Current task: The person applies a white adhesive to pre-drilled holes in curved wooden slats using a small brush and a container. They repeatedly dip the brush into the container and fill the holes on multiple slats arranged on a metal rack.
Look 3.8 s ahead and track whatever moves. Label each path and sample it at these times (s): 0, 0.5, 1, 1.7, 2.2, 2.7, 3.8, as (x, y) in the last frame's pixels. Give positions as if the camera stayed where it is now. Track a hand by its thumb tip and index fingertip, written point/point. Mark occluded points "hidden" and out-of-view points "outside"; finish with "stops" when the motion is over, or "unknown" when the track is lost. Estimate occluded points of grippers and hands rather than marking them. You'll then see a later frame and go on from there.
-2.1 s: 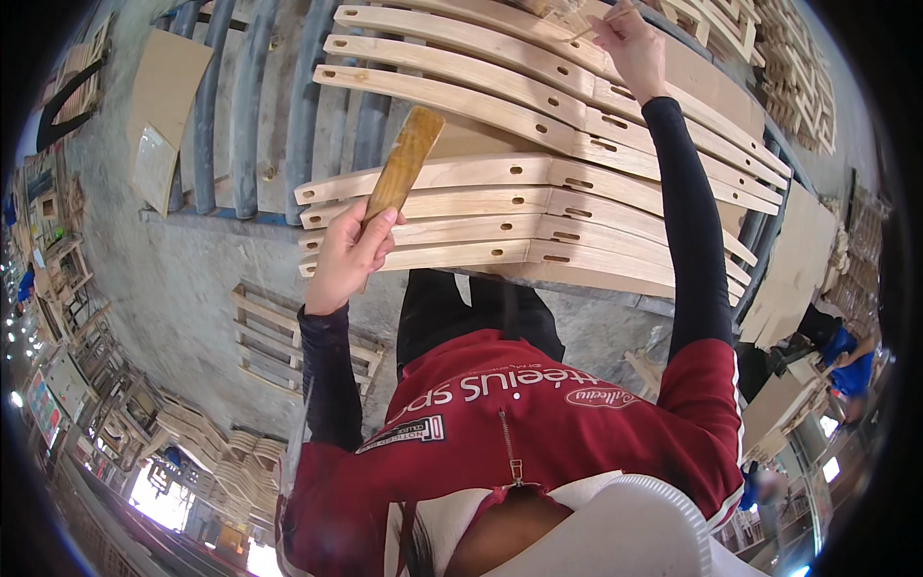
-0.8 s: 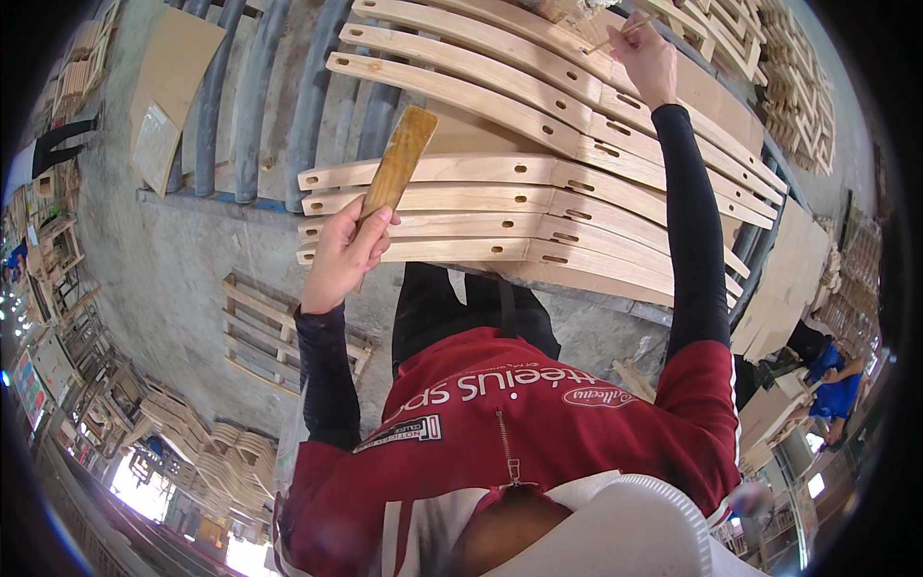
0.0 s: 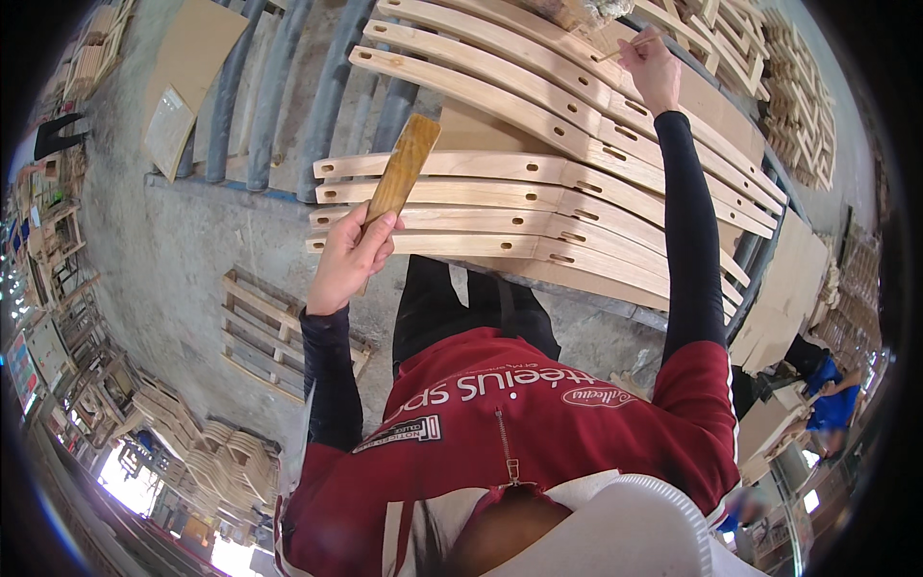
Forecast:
flat brown wooden paddle: (397, 182) (386, 188) (383, 191) (369, 190) (396, 203) (369, 203) (371, 214)
thin wooden glue applicator stick: (627, 49) (627, 46) (625, 45) (669, 98) (553, 176) (550, 240) (500, 234)
left hand: (391, 214)/(399, 227) (382, 222)/(389, 235) (380, 222)/(387, 234) (373, 212)/(382, 225) (387, 236)/(393, 254) (373, 247)/(385, 260) (385, 290)/(409, 287)
right hand: (618, 40)/(632, 48) (619, 40)/(632, 47) (627, 40)/(637, 49) (665, 79)/(662, 80) (572, 194)/(578, 182) (540, 256)/(549, 252) (511, 257)/(528, 271)

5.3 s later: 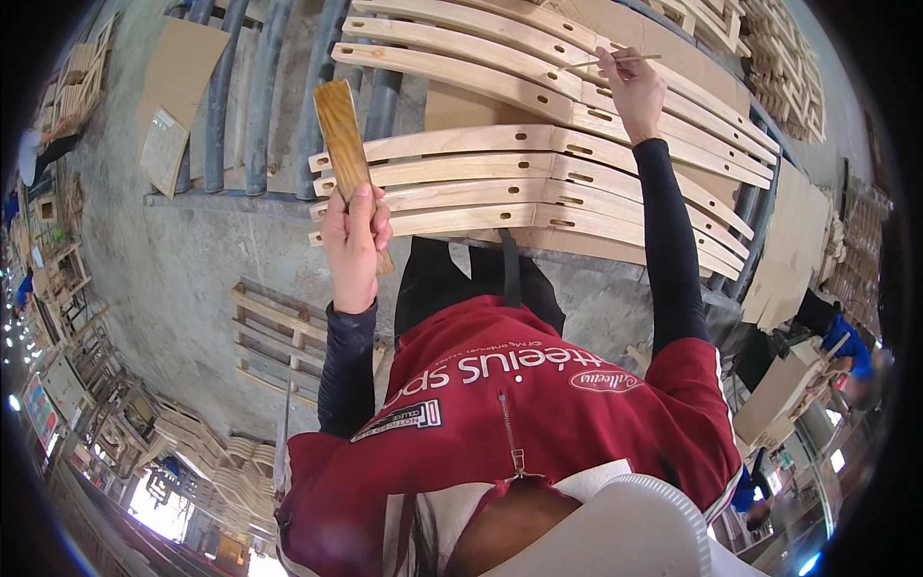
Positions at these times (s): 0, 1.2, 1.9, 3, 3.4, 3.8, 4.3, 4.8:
flat brown wooden paddle: (350, 166) (351, 157) (641, 12) hidden hidden hidden hidden hidden
thin wooden glue applicator stick: (609, 62) (605, 71) (716, 258) hidden hidden hidden hidden (304, 459)
glue cup with green handle and dark green inside: outside outside outside (297, 176) (326, 365) (313, 405) (364, 451) (520, 472)
left hand: (361, 185)/(377, 197) (354, 174)/(375, 174) (619, 17)/(614, 12) (283, 208)/(292, 204) (345, 390)/(350, 379) (337, 430)/(334, 415) (388, 462)/(381, 455) (543, 468)/(533, 469)
right hand: (599, 52)/(605, 62) (608, 73)/(607, 68) (723, 281)/(723, 270) (375, 63)/(369, 71) (227, 228)/(233, 229) (213, 275)/(220, 273) (220, 272)/(233, 271) (304, 473)/(307, 461)

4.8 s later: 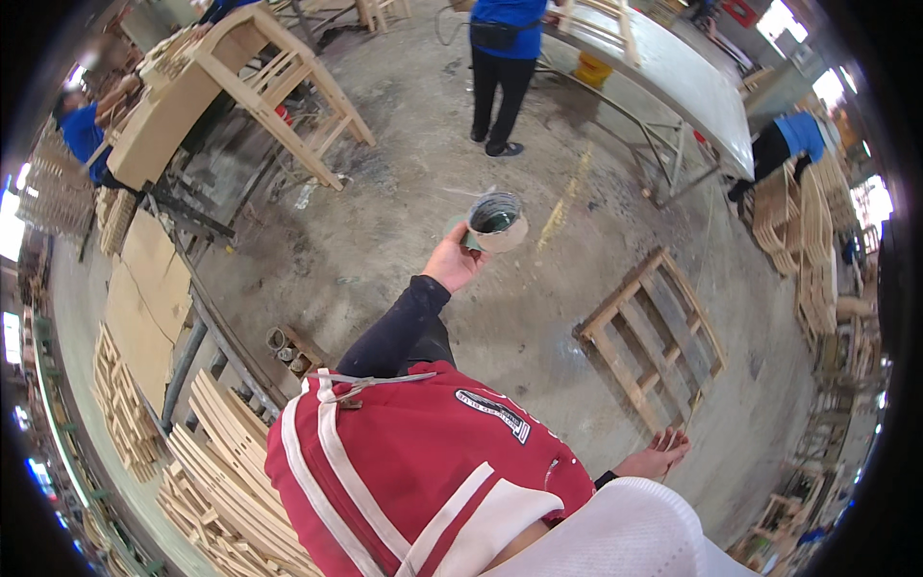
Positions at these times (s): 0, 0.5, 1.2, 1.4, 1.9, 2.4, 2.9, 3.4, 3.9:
thin wooden glue applicator stick: (674, 450) (521, 132) outside outside outside outside outside outside outside
glue cup with green handle and dark green inside: (496, 222) (352, 137) (353, 17) outside outside outside outside outside outside
left hand: (461, 220)/(476, 221) (334, 143)/(350, 136) (338, 29)/(349, 26) (356, 7)/(366, 6) outside outside outside outside outside
right hand: (687, 444)/(680, 433) (534, 130)/(525, 134) outside outside outside outside outside outside outside

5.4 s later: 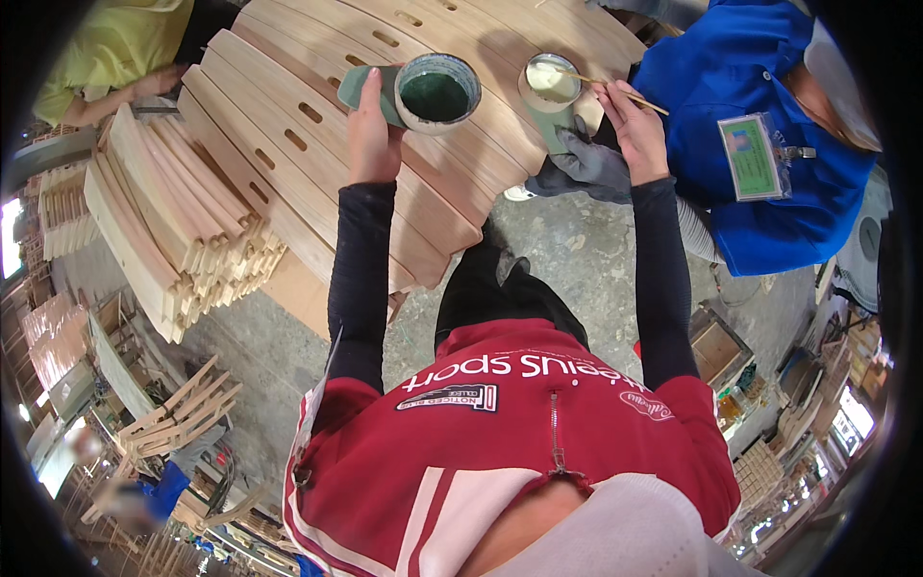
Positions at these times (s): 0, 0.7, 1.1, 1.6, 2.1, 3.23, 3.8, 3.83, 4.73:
thin wooden glue applicator stick: (614, 91) (635, 97) (598, 126) (617, 91) (609, 106) (622, 115) (609, 111) (610, 112) (603, 90)
glue cup with green handle and dark green inside: (434, 94) (476, 81) (487, 83) (455, 75) (433, 82) (476, 74) (443, 77) (441, 79) (481, 80)
left hand: (374, 71)/(394, 66) (421, 31)/(438, 31) (433, 21)/(439, 29) (396, 21)/(412, 22) (372, 41)/(394, 37) (423, 11)/(428, 21) (382, 20)/(401, 21) (382, 22)/(401, 23) (429, 13)/(435, 21)
right hand: (613, 84)/(609, 83) (646, 90)/(637, 95) (599, 127)/(591, 119) (609, 87)/(614, 88) (617, 99)/(609, 98) (629, 121)/(623, 119) (600, 101)/(602, 108) (604, 101)/(605, 109) (604, 89)/(602, 82)

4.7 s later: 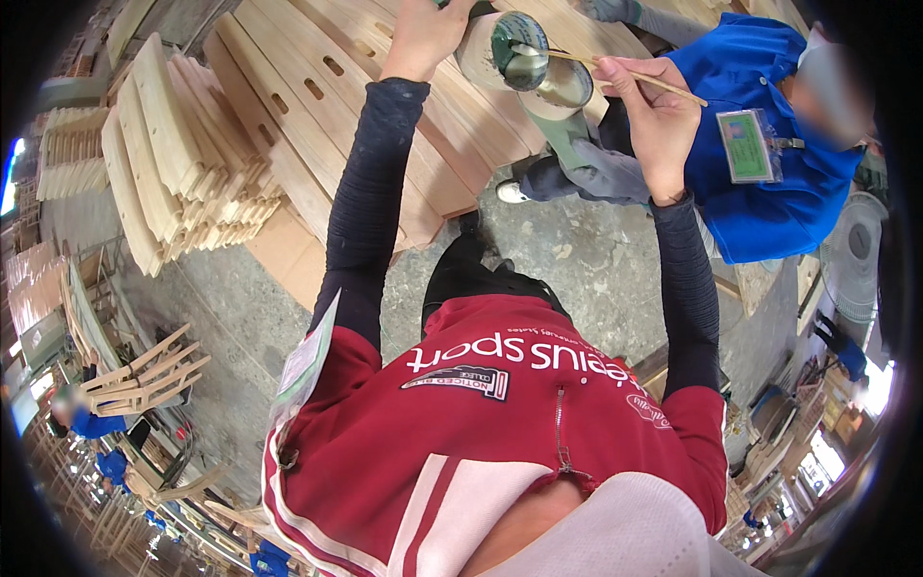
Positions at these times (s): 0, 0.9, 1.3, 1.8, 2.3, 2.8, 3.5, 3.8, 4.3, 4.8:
thin wooden glue applicator stick: (613, 69) (619, 97) (650, 106) (639, 82) (279, 368) (232, 493) (195, 511) (183, 513) (203, 518) (199, 521)
glue cup with green handle and dark green inside: (503, 52) (450, 46) (436, 64) (473, 85) (261, 336) (248, 487) (229, 517) (244, 526) (236, 518) (224, 525)
left hand: outside outside (387, 9)/(406, 16) (413, 37)/(422, 42) (206, 340)/(221, 327) (237, 500)/(236, 491) (233, 530)/(232, 525) (251, 536)/(249, 533) (243, 524)/(242, 523) (229, 530)/(227, 529)
right hand: (614, 68)/(613, 63) (614, 88)/(621, 99) (647, 94)/(637, 94) (650, 76)/(641, 78) (283, 363)/(270, 372) (229, 489)/(229, 494) (193, 508)/(195, 511) (183, 511)/(185, 513) (205, 520)/(205, 518) (199, 521)/(200, 520)

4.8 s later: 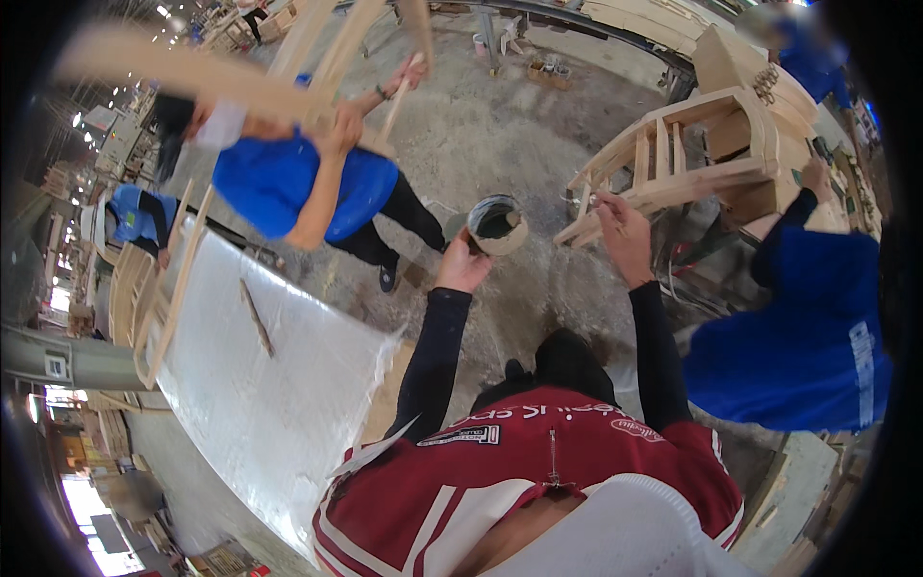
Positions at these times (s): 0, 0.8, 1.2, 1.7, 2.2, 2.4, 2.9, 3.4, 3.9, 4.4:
thin wooden glue applicator stick: (598, 199) (523, 14) outside outside outside outside outside stops
glue cup with green handle and dark green inside: (496, 226) (416, 43) outside outside outside outside outside (366, 3) stops
left hand: (467, 221)/(481, 211) (391, 35)/(403, 34) outside outside outside outside outside outside stops
right hand: (602, 204)/(598, 195) (523, 9)/(520, 13) outside outside outside outside outside outside outside outside

